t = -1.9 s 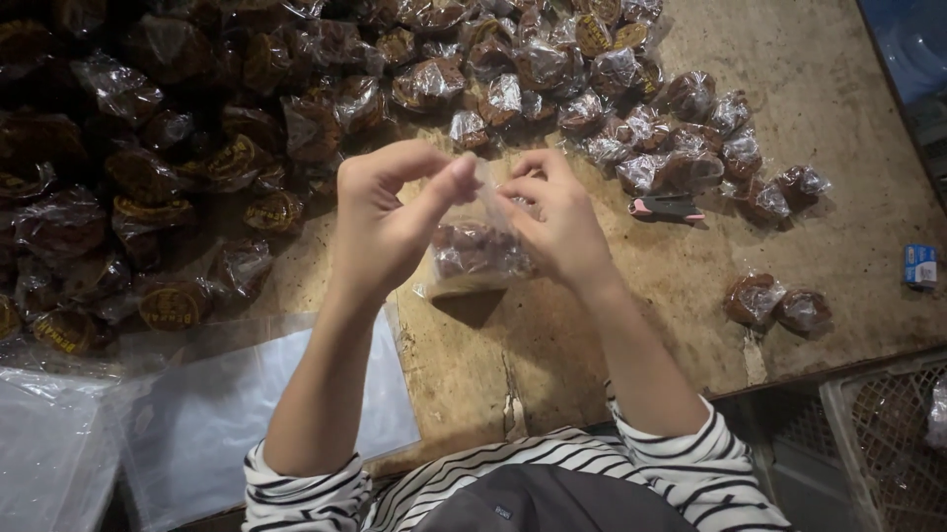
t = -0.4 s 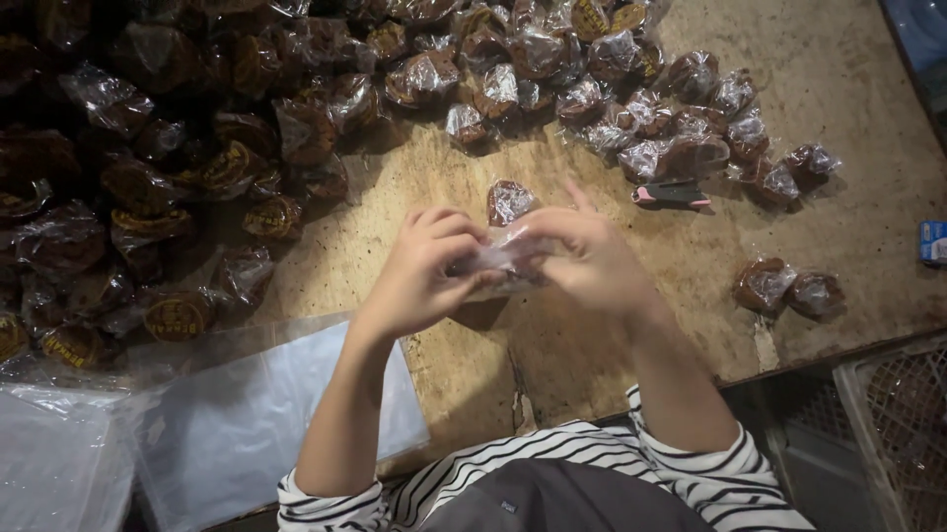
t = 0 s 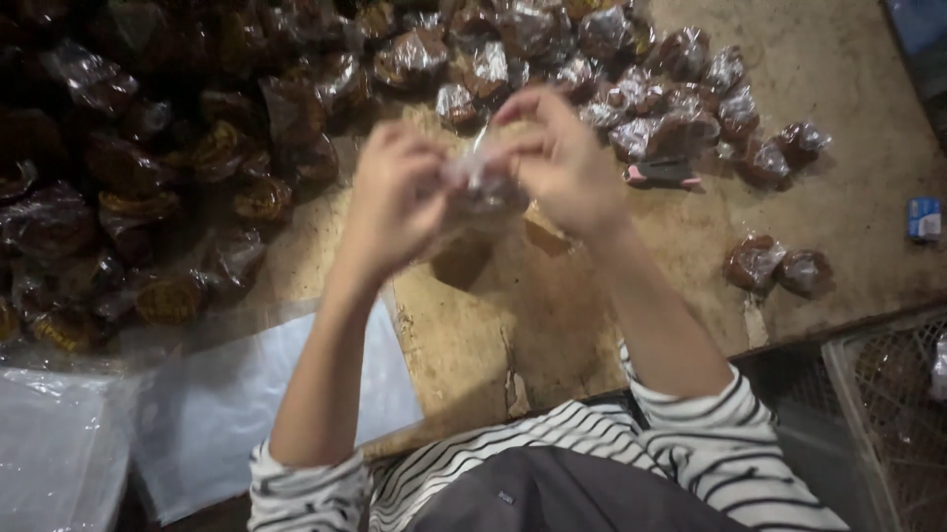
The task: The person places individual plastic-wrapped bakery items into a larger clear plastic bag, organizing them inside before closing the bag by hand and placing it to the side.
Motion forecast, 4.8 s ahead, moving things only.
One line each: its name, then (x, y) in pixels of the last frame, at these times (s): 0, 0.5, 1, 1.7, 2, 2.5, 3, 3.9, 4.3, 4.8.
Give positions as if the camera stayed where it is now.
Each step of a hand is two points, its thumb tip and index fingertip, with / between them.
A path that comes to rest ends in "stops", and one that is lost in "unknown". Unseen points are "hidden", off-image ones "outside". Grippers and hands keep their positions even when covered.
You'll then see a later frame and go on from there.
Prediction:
clear bag filled with wrapped cakes: (482, 189) (486, 238) (481, 252) (476, 262) (480, 242) (484, 262) (484, 250) (471, 252) (461, 258) (412, 238)
pink and black stapler: (661, 176) (661, 176) (661, 176) (661, 176) (661, 176) (661, 176) (642, 180) (537, 278) (537, 277) (547, 208)
left hand: (456, 179)/(453, 187) (480, 248)/(483, 206) (486, 266)/(474, 235) (437, 277)/(457, 261) (439, 261)/(464, 236) (465, 287)/(459, 290) (457, 278)/(455, 273) (476, 290)/(479, 284) (447, 290)/(446, 294) (426, 244)/(391, 228)
right hand: (518, 169)/(495, 131) (486, 221)/(495, 214) (494, 260)/(478, 242) (495, 276)/(503, 257) (490, 263)/(488, 244) (499, 284)/(509, 278) (625, 206)/(620, 182) (488, 251)/(502, 273) (507, 277)/(488, 281) (564, 152)/(522, 161)

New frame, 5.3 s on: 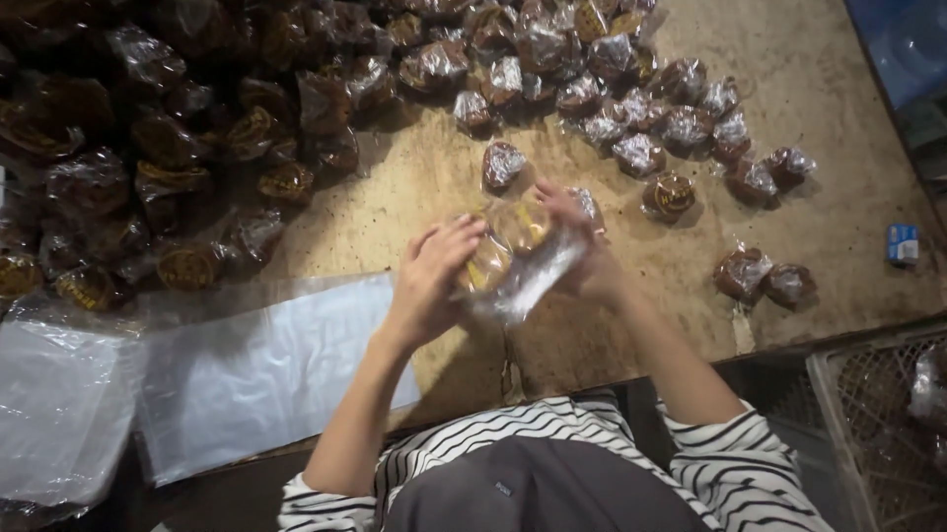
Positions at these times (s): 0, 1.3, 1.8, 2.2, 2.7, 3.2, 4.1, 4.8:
clear bag filled with wrapped cakes: (513, 256) (522, 328) hidden hidden hidden hidden hidden hidden
wrapped round cake with yellow label: (286, 182) (286, 182) (286, 182) (286, 182) (286, 182) (286, 182) (286, 182) (359, 216)
left hand: (466, 283)/(479, 239) (490, 360)/(498, 276) (365, 335)/(285, 305) (424, 358)/(407, 344) (394, 352)/(392, 353) (385, 341)/(379, 346) stops
right hand: (529, 293)/(542, 201) (516, 347)/(542, 285) unknown

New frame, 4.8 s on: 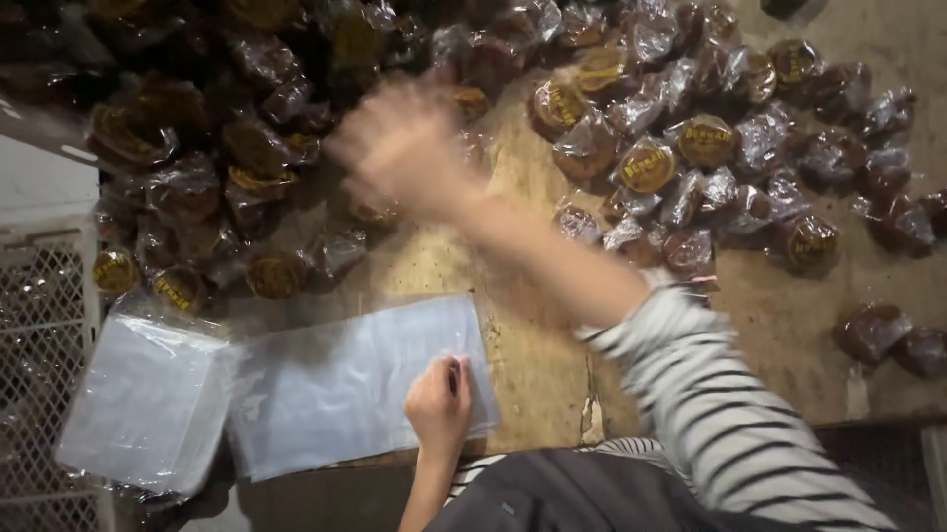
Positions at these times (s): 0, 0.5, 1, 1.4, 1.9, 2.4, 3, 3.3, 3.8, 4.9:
wrapped round cake with yellow label: (447, 234) (497, 263) (504, 257) stops
left hand: (463, 364)/(456, 377) (458, 363)/(454, 369) (464, 362)/(460, 372) (458, 366)/(453, 366) (457, 365)/(453, 373) (460, 371)/(451, 374) (470, 404)/(451, 380) (466, 400)/(446, 378) (462, 383)/(449, 366) (578, 289)/(561, 262)
right hand: (356, 185)/(345, 151) (441, 159)/(439, 138) (632, 133)/(628, 145) (451, 32)/outside (613, 74)/(639, 20) (917, 69)/(918, 40) outside outside (933, 182)/(923, 188) (610, 323)/(620, 322)

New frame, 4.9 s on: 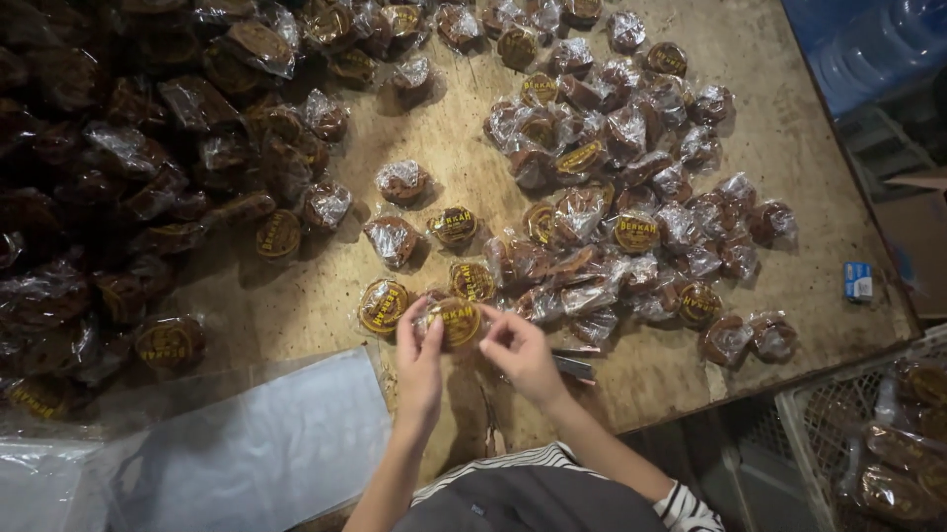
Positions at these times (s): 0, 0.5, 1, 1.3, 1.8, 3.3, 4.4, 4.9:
clear plastic bag: hidden hidden hidden hidden hidden hidden (462, 376) (448, 334)
stack of wrapped cakes with yellow label: (454, 321) (472, 316) (470, 318) (470, 318) (470, 318) (446, 306) (508, 362) (470, 355)
left hand: (441, 322)/(430, 299) (428, 357)/(406, 325) outside (175, 519)/(180, 519) outside (342, 450)/(345, 440) (436, 377)/(441, 373) (431, 365)/(447, 325)
right hand: (480, 347)/(488, 345) (496, 349)/(507, 323) (504, 368)/(508, 338) (501, 378)/(507, 344) (487, 389)/(490, 350) (430, 329)/(437, 285) (490, 355)/(477, 348) (468, 345)/(465, 320)

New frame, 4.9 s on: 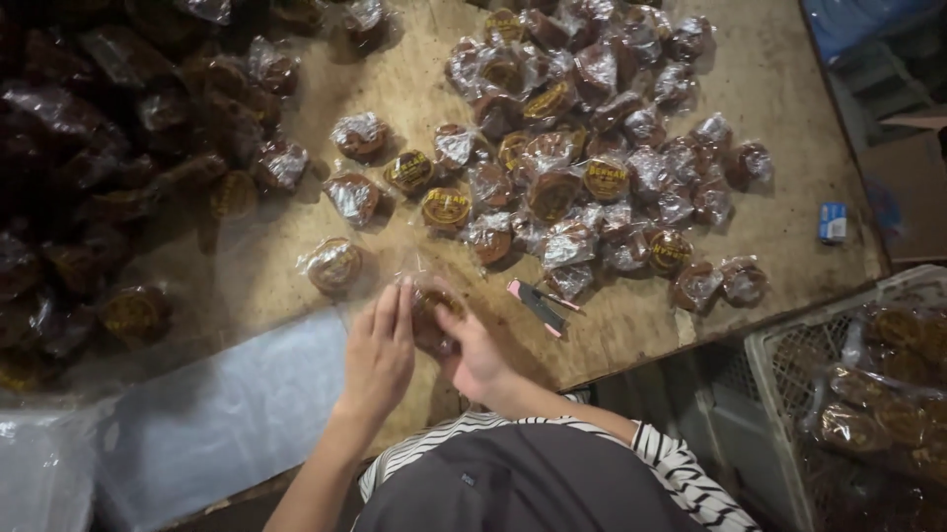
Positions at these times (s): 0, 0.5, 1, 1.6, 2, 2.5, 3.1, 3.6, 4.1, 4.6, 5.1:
clear plastic bag: (414, 296) (417, 284) (368, 274) (396, 271) (392, 267) (387, 290) (406, 292) (401, 300) (418, 341) (429, 372) (425, 334)
stack of wrapped cakes with yellow label: (435, 315) (416, 290) (402, 284) (405, 283) (399, 281) hidden hidden hidden hidden hidden hidden
second stack of wrapped cakes: hidden hidden hidden hidden (627, 153) (587, 278) (520, 294) (494, 265) (480, 318) (483, 414) (467, 356)
left hand: (397, 326)/(410, 287) (451, 345)/(465, 336) (423, 318)/(390, 274) (420, 304)/(381, 250) (410, 315)/(362, 258) (391, 286)/(383, 254) (423, 330)/(396, 262) (396, 284)/(395, 259) (416, 315)/(411, 302) (437, 370)/(436, 328) (462, 361)/(460, 321)
right hand: (435, 306)/(434, 281) (402, 295)/(419, 247) (408, 301)/(405, 262) (565, 248)/(560, 236) (615, 175)/(636, 145) (584, 288)/(583, 261) (504, 317)/(509, 290) (487, 282)/(492, 248) (488, 335)/(479, 295) (481, 404)/(451, 373) (465, 342)/(462, 326)

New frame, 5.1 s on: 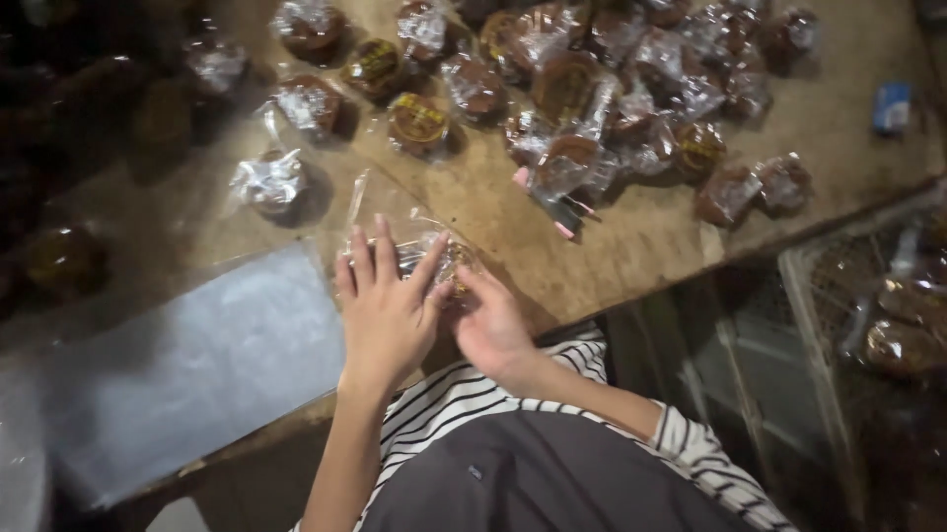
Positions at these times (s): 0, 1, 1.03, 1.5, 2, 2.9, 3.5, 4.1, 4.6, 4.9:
clear plastic bag: (407, 259) (412, 247) (413, 245) (419, 239) (411, 245) (380, 238) (400, 250) stops
second stack of wrapped cakes: (459, 284) (440, 258) (441, 256) (447, 235) (417, 245) (362, 265) (371, 268) (386, 270) (378, 258) (371, 255)
left hand: (451, 285)/(446, 239) (423, 238)/(396, 207) (424, 238)/(397, 206) (429, 239)/(396, 202) (448, 232)/(424, 190) (320, 202)/(332, 222) (352, 305)/(334, 255) (369, 262)/(352, 247) (344, 257)/(352, 244) (337, 242)/(349, 193)
right hand: (455, 267)/(451, 250) (430, 279)/(461, 222) (429, 281)/(460, 223) (447, 259)/(477, 213) (445, 257)/(463, 230) (426, 258)/(410, 238) (429, 302)/(414, 254) (423, 296)/(413, 247) (418, 295)/(418, 298) (411, 300)/(418, 294)

